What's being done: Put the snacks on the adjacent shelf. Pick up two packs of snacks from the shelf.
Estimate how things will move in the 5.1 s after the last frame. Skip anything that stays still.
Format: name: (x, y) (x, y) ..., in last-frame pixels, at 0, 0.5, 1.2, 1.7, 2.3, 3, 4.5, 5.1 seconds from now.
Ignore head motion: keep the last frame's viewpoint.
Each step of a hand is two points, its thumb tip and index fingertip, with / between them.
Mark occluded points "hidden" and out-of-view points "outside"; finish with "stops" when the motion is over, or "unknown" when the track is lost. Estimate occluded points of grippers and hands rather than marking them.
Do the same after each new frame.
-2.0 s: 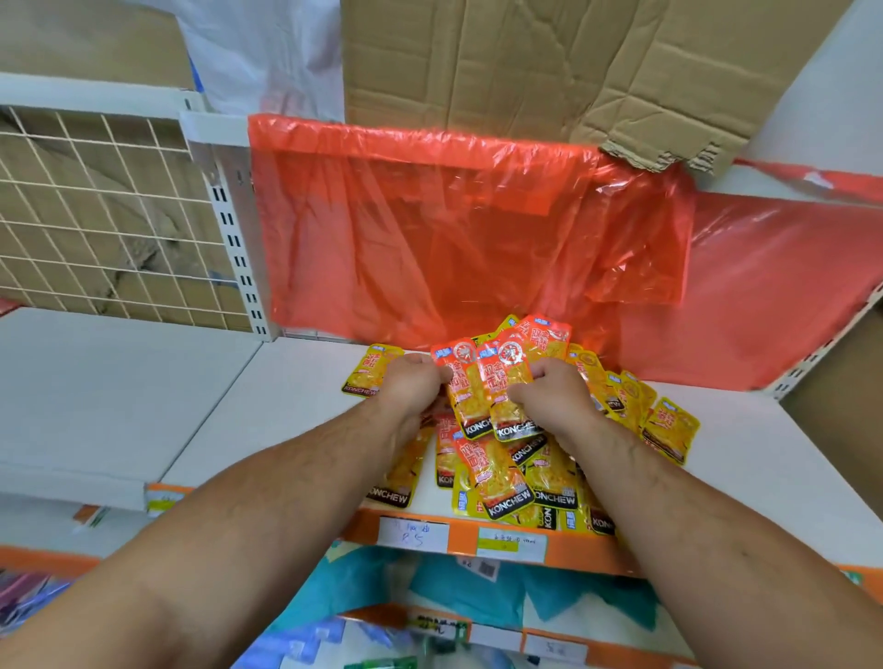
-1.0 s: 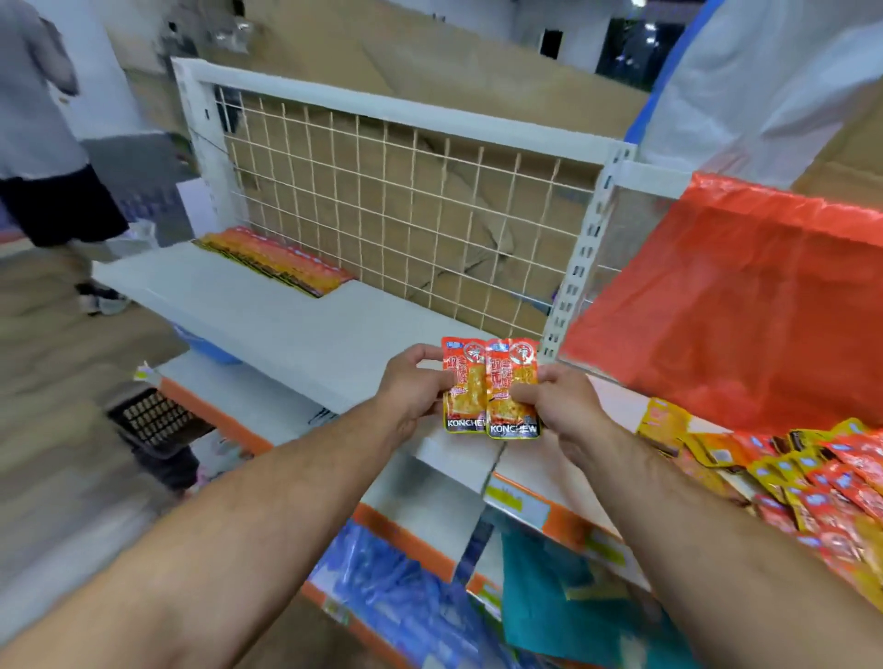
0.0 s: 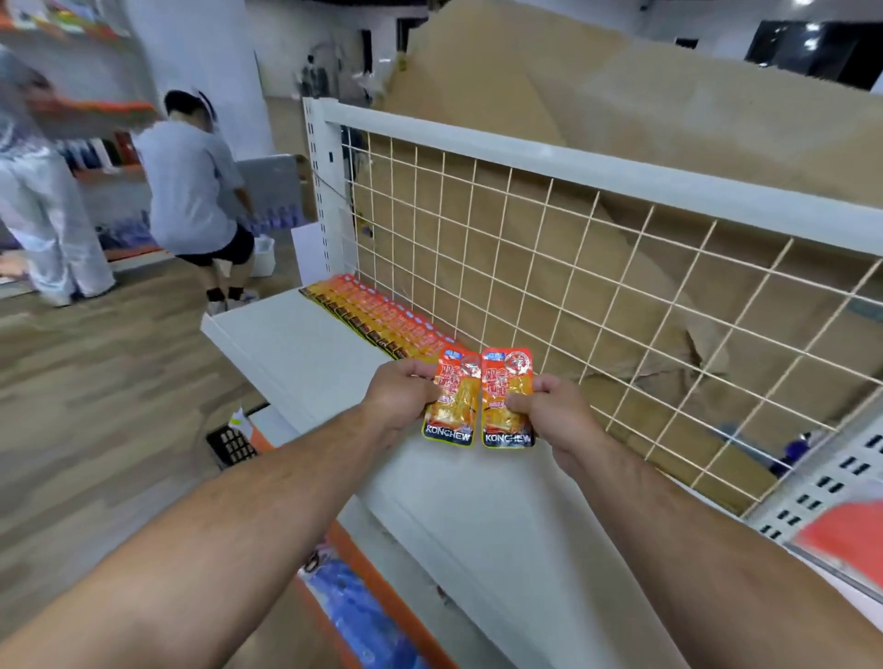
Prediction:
red-orange snack packet: (453, 396) (450, 376) (450, 370) (447, 367) (440, 361) stops
red-orange snack packet: (506, 397) (505, 372) (497, 378) (482, 381) (464, 377) (459, 372) hidden hidden
left hand: (436, 394)/(438, 377) (439, 362)/(441, 353) (432, 343)/(432, 342) (434, 334)/(432, 337) (434, 324)/(443, 310) (450, 341)/(465, 326) outside outside
right hand: (504, 404)/(511, 398) (494, 374)/(503, 370) (482, 374)/(491, 368) (468, 376)/(476, 373) (456, 362)/(474, 374) (467, 356)/(484, 357) outside outside

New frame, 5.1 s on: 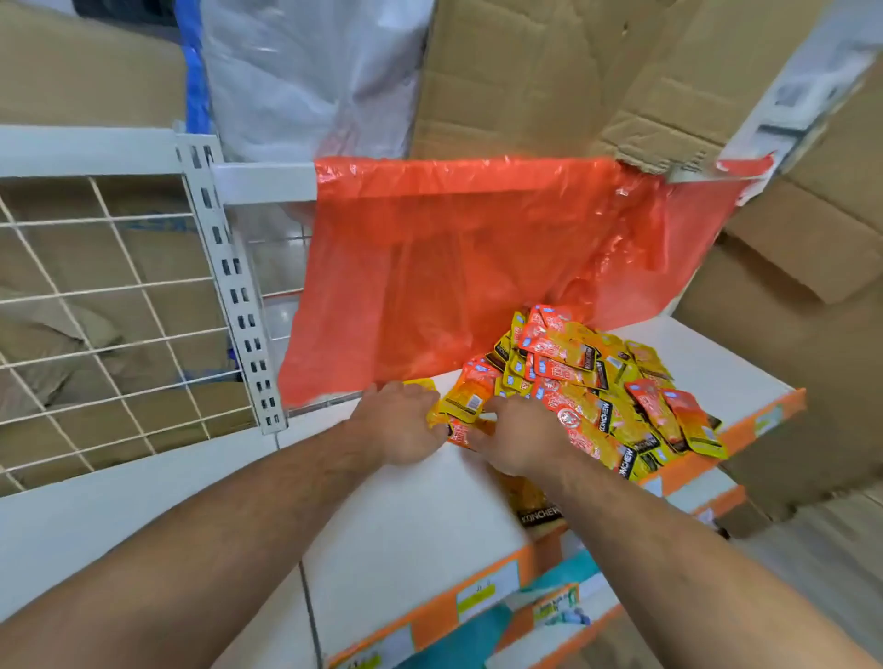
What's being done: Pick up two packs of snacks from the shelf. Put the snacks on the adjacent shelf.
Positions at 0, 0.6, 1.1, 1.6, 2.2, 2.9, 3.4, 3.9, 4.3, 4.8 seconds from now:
yellow snack packet: (422, 388) (398, 440) (389, 448) (373, 433) (240, 473) outside outside outside stops
red-orange snack packet: (465, 435) (446, 442) (450, 447) (450, 421) (325, 444) (56, 518) (23, 530) (12, 530) outside outside
left hand: (446, 423)/(437, 398) (402, 447)/(399, 451) (391, 466)/(377, 452) (376, 454)/(371, 449) (227, 501)/(216, 499) outside outside outside outside outside
right hand: (468, 431)/(483, 411) (458, 440)/(462, 435) (448, 445)/(455, 415) (449, 422)/(468, 412) (328, 446)/(330, 437) (62, 522)/(66, 508) (24, 533)/(40, 513) (16, 529)/(31, 511) outside outside

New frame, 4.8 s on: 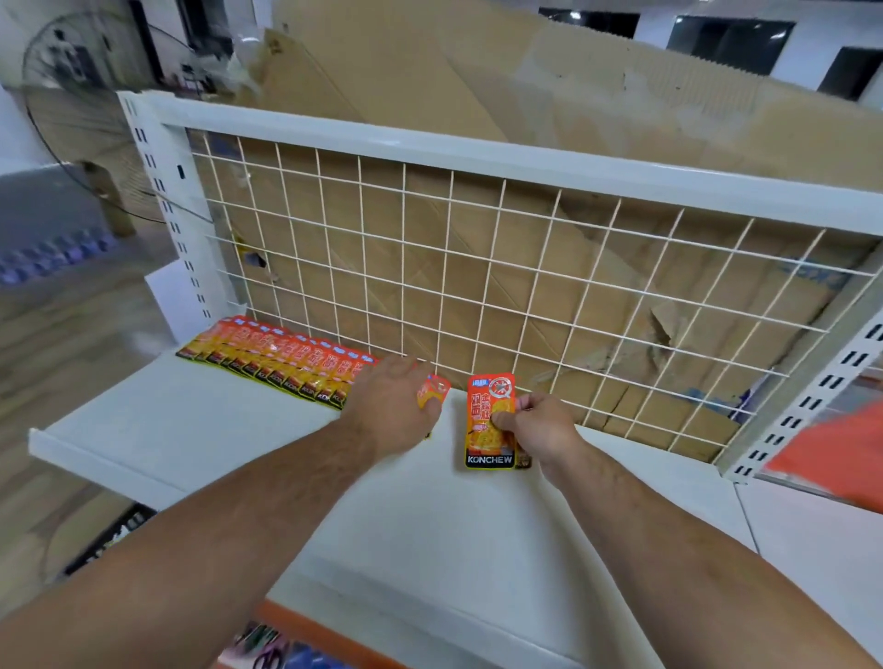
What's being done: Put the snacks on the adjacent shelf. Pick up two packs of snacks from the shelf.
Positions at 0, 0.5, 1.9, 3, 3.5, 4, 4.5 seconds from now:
red-orange snack packet: (490, 421) (440, 405) hidden hidden hidden hidden hidden
left hand: (435, 397)/(427, 364) (395, 362)/(403, 339) (518, 429)/(529, 396) outside outside outside outside
right hand: (491, 418)/(509, 411) (436, 408)/(450, 404) (532, 456)/(572, 418) outside outside outside outside

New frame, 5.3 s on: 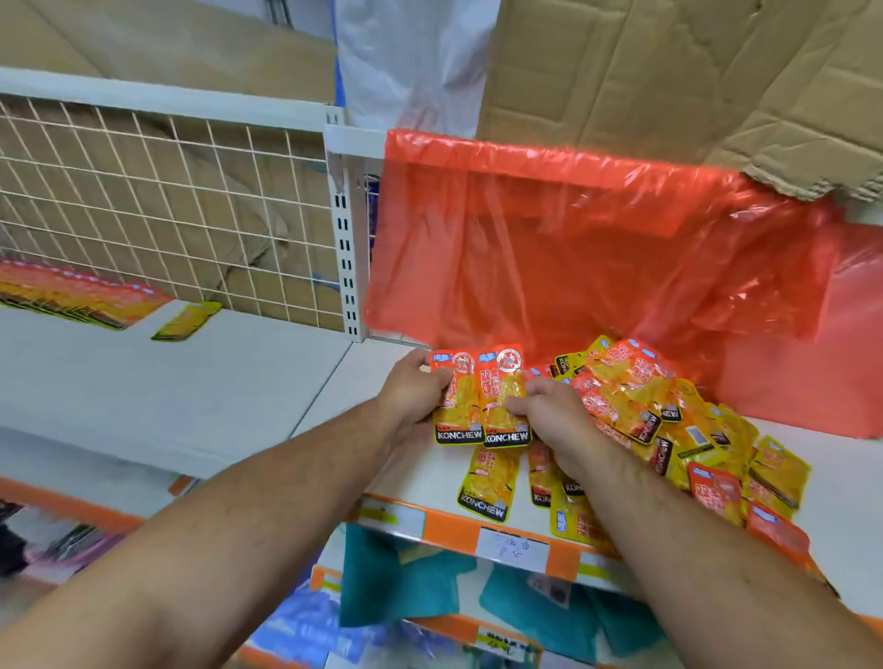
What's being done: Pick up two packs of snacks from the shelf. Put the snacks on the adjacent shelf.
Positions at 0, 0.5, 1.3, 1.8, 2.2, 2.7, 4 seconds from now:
red-orange snack packet: (457, 396) (251, 380) outside outside outside outside outside
red-orange snack packet: (504, 396) (325, 372) (12, 324) outside outside outside outside
left hand: (449, 373)/(449, 367) (264, 386)/(256, 369) outside outside outside outside outside
right hand: (501, 405)/(521, 410) (317, 385)/(321, 380) (9, 335)/(22, 319) outside outside outside outside

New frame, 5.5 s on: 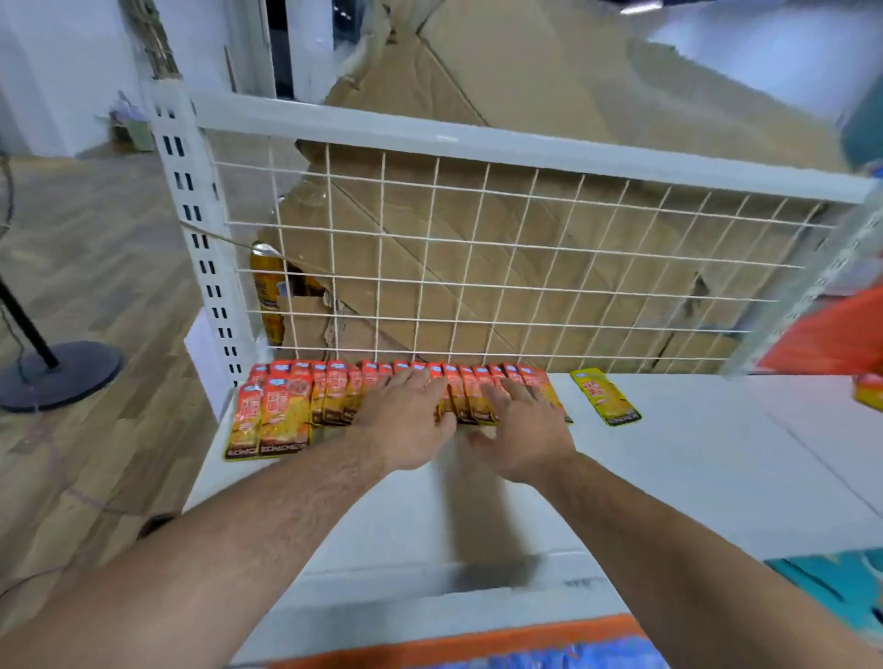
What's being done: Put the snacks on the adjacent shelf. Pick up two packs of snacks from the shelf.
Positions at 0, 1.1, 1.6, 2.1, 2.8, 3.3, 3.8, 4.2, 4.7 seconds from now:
red-orange snack packet: hidden hidden hidden hidden hidden outside outside outside (836, 472)
red-orange snack packet: hidden hidden hidden hidden outside outside outside outside (863, 458)
left hand: (452, 409)/(447, 373) outside outside outside outside outside outside outside (826, 481)/(825, 476)
right hand: (467, 431)/(484, 375) outside outside outside outside outside outside outside (859, 464)/outside

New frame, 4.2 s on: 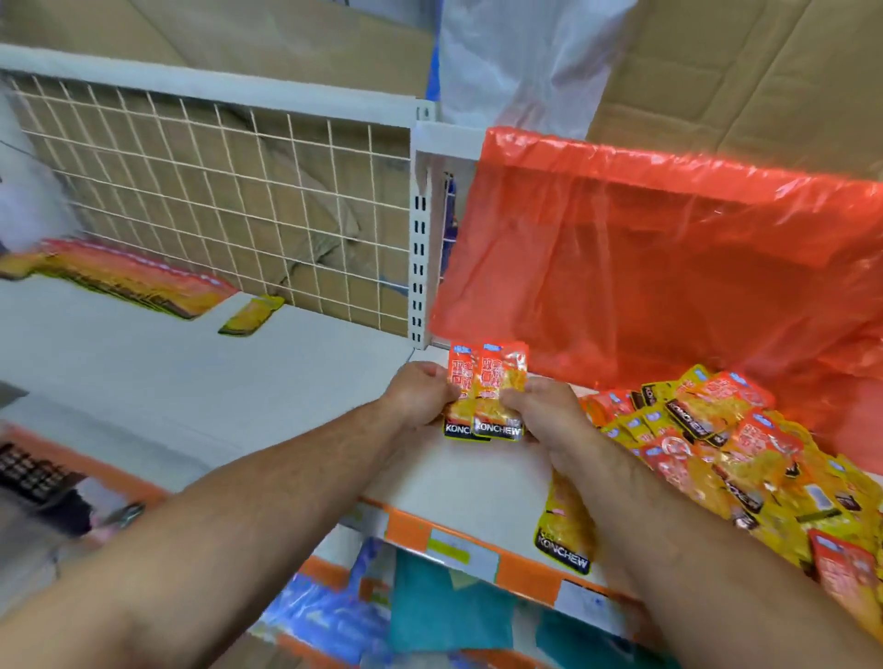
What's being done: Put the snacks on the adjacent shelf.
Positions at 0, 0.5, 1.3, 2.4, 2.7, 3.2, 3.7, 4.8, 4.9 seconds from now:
red-orange snack packet: (462, 392) (189, 376) outside outside outside outside stops
red-orange snack packet: (499, 390) (240, 375) (37, 297) (18, 256) (17, 253) (12, 259) (11, 264) stops
left hand: (456, 396)/(453, 393) (202, 384)/(205, 380) outside outside (3, 260)/outside outside outside/(2, 222) (57, 274)/(98, 257) (74, 289)/(118, 269)
right hand: (501, 398)/(510, 411) (254, 386)/(257, 386) (48, 305)/(60, 291) (27, 262)/(29, 265) (28, 262)/(28, 264) (30, 265)/(24, 261) (34, 267)/(32, 266) (72, 295)/(118, 267) (84, 308)/(136, 283)

